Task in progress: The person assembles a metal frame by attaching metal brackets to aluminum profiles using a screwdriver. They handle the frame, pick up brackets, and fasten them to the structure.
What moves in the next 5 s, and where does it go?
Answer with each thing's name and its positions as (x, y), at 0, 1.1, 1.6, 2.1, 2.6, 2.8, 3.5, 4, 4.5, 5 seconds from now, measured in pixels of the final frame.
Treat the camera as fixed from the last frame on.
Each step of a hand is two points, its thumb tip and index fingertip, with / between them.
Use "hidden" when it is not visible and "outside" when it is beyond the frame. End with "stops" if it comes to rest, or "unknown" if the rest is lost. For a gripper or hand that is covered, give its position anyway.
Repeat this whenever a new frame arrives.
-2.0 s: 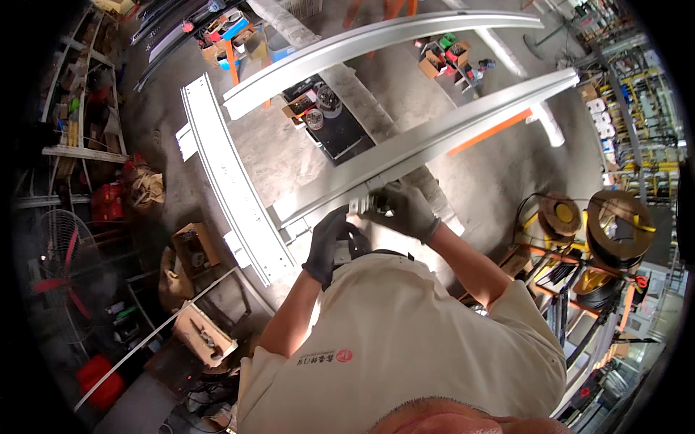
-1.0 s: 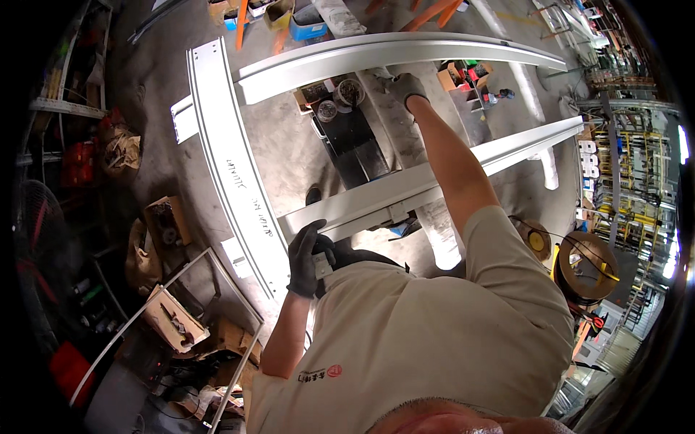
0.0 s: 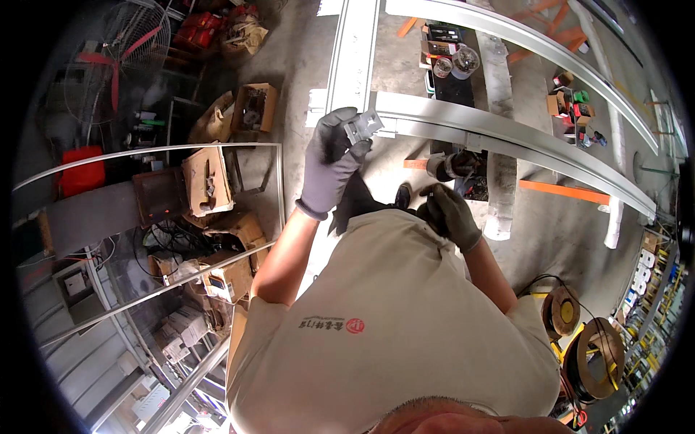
silver metal bracket with screws: (363, 126) (156, 123) (180, 33) outside outside outside outside outside stops
yellow and black screwdriver: hidden (163, 132) (190, 49) outside outside outside outside outside outside outside
left hand: (367, 144)/(353, 114) (140, 115)/(167, 109) (181, 23)/(193, 25) outside outside outside outside outside stops
right hand: (437, 189)/(425, 196) (161, 131)/(163, 143) (190, 47)/(182, 59) outside outside outside outside outside outside outside

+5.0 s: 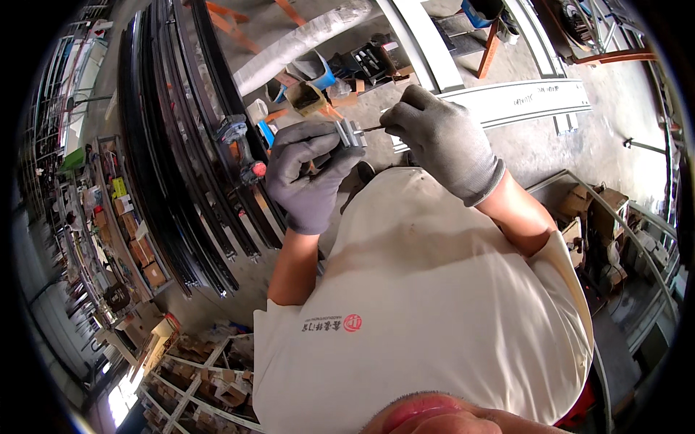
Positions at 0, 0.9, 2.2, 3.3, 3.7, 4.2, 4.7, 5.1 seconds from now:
silver metal bracket with screws: (346, 137) (371, 119) (258, 134) (575, 247) (592, 213) (601, 142) (605, 119) (608, 122)
yellow and black screwdriver: (389, 125) (415, 108) (240, 73) hidden hidden hidden hidden hidden
left hand: (359, 150)/(333, 141) (381, 134)/(359, 124) (265, 139)/(256, 138) (576, 249)/(579, 230) (597, 210)/(593, 202) (603, 133)/(602, 136) (609, 116)/(601, 114) (611, 119)/(606, 115)
right hand: (400, 131)/(392, 121) (415, 112)/(423, 107) (240, 78)/(238, 69) (577, 264)/(562, 241) (597, 229)/(581, 217) (608, 150)/(593, 143) (611, 123)/(597, 118) (614, 123)/(599, 123)

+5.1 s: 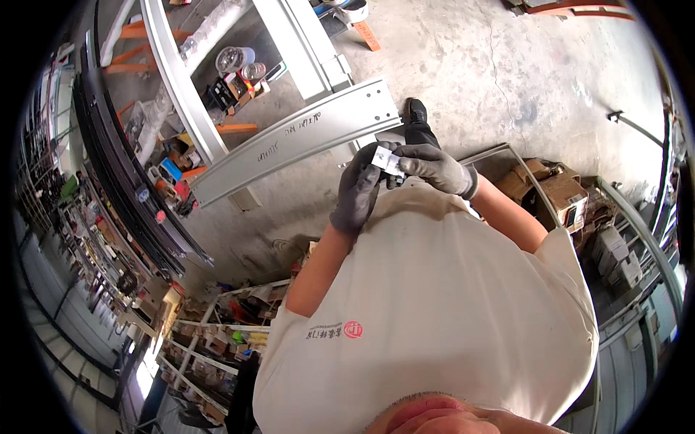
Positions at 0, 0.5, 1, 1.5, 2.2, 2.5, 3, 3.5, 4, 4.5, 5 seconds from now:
short white aluminum profile with holes: (291, 141) (291, 141) (291, 141) (287, 140) (277, 150) (278, 151) (281, 153) (269, 160) (260, 183) (256, 238) (265, 271)
silver metal bracket with screws: (387, 162) (312, 189) (249, 210) (200, 204) (213, 175) (217, 175) (215, 188) (203, 194) (191, 225) (179, 262) (177, 276)
left hand: (373, 165)/(389, 146) (291, 199)/(310, 179) (244, 217)/(254, 201) (195, 207)/(205, 207) (204, 173)/(216, 171) (207, 169)/(220, 170) (204, 172)/(216, 174) (192, 179)/(203, 183) (177, 204)/(188, 209) (175, 245)/(183, 251) (175, 286)/(178, 263)
right hand: (403, 161)/(381, 158) (324, 191)/(319, 178) (256, 221)/(256, 213) (230, 203)/(219, 187) (222, 198)/(198, 176) (222, 198)/(199, 176) (225, 199)/(202, 177) (216, 206)/(192, 183) (208, 227)/(179, 204) (203, 273)/(177, 242) (198, 268)/(221, 253)

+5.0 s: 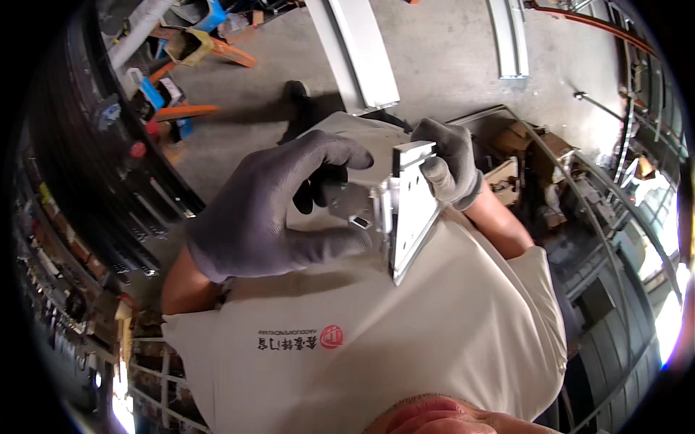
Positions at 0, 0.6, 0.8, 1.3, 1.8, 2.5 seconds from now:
silver metal bracket with screws: (364, 206) (405, 238) (393, 232) (384, 202) (383, 198) (334, 216)
left hand: (361, 243)/(356, 166) (390, 249)/(410, 203) (381, 243)/(395, 189) (371, 219)/(381, 169) (382, 217)/(390, 164) (325, 219)/(323, 166)
right hand: (424, 172)/(417, 152) (441, 179)/(423, 156) (437, 175)/(419, 155) (422, 170)/(407, 147) (421, 164)/(398, 133) (386, 170)/(394, 163)

